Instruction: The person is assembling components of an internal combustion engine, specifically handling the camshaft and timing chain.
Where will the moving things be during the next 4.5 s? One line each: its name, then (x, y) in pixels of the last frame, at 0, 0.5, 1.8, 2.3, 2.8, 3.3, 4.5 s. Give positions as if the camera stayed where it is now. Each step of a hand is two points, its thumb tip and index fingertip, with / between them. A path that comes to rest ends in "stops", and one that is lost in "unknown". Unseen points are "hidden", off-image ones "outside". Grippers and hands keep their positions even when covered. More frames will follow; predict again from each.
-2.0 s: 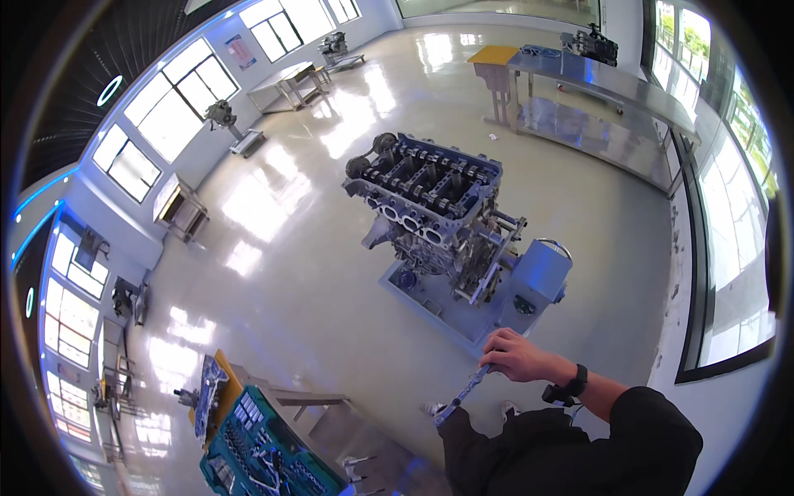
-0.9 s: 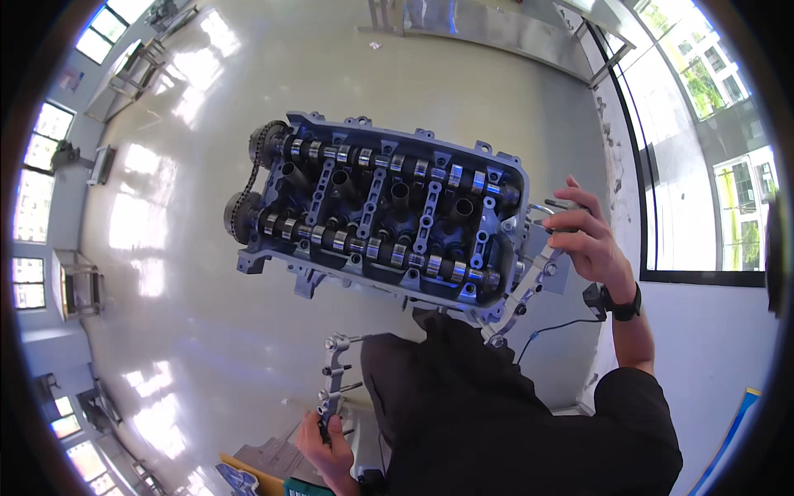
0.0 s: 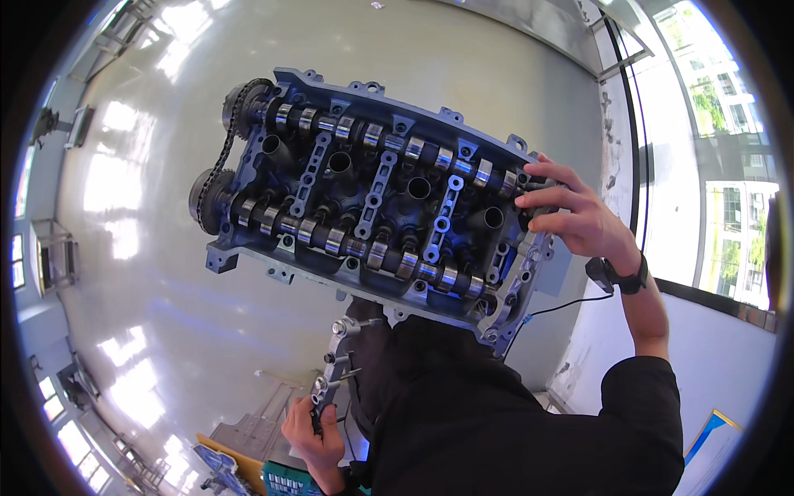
silver camshaft bearing cap with bolts: (526, 265) (524, 263) (522, 257) (518, 246) (520, 249) (521, 252) (529, 226)
silver camshaft bearing cap with bolts: (331, 372) (339, 373) (339, 371) (339, 362) (322, 357) (290, 335) (271, 276)
left hand: (328, 405)/(320, 404) (338, 407)/(330, 407) (339, 403)/(331, 404) (337, 399)/(327, 396) (316, 390)/(305, 385) (273, 361)/(263, 357) (246, 308)/(242, 303)
right hand: (555, 221)/(539, 225) (555, 221)/(541, 226) (545, 223)/(530, 217) (553, 201)/(551, 190) (556, 195)/(555, 188) (562, 197)/(561, 182) (532, 253)/(556, 237)

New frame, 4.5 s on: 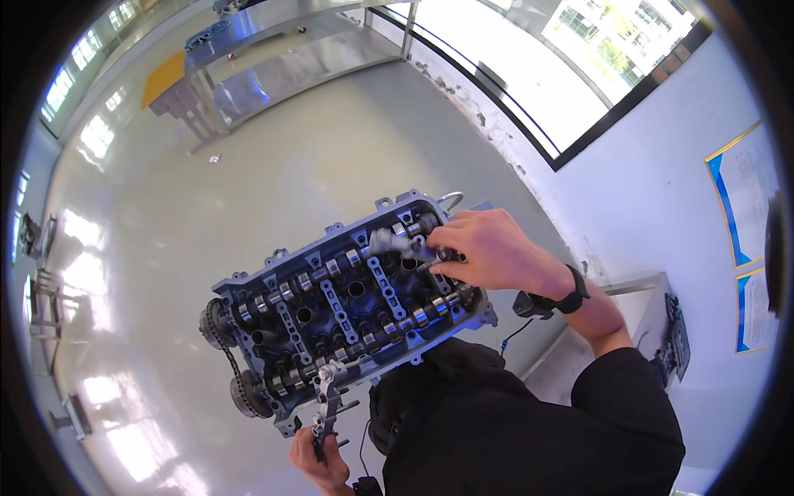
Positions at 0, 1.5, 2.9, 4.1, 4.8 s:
silver camshaft bearing cap with bolts: (428, 253) (460, 254) (444, 255) (436, 257) (428, 245)
silver camshaft bearing cap with bolts: (326, 407) (358, 430) (366, 422) (397, 362) (414, 345)
left hand: (330, 436)/(325, 436) (374, 452)/(368, 453) (377, 445)/(367, 446) (397, 401)/(386, 406) (421, 385)/(391, 391)
right hand: (444, 264)/(448, 242) (475, 254)/(462, 260) (462, 262)/(447, 267) (457, 280)/(449, 266) (427, 333)/(410, 318)

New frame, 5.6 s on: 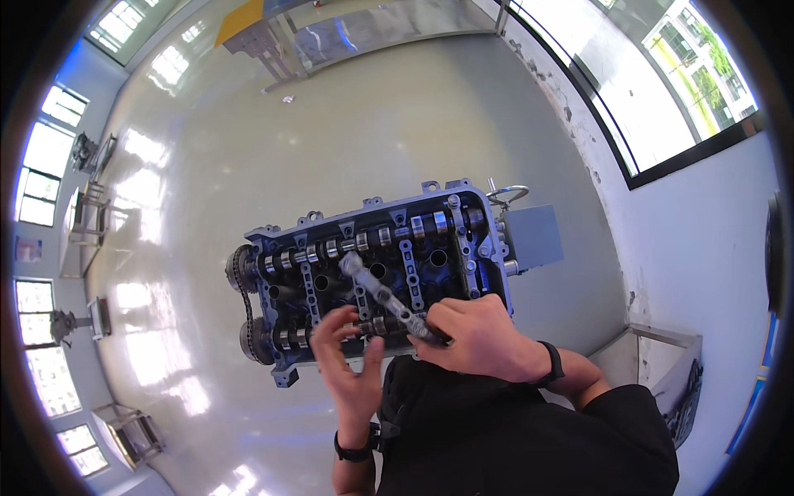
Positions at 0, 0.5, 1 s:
silver camshaft bearing cap with bolts: (395, 306) (417, 265) (426, 263)
left hand: (380, 340)/(344, 313) (432, 354)/(401, 308) (383, 360)/(365, 329)
right hand: (424, 345)/(441, 334) (418, 289)/(443, 292) (423, 284)/(448, 293)

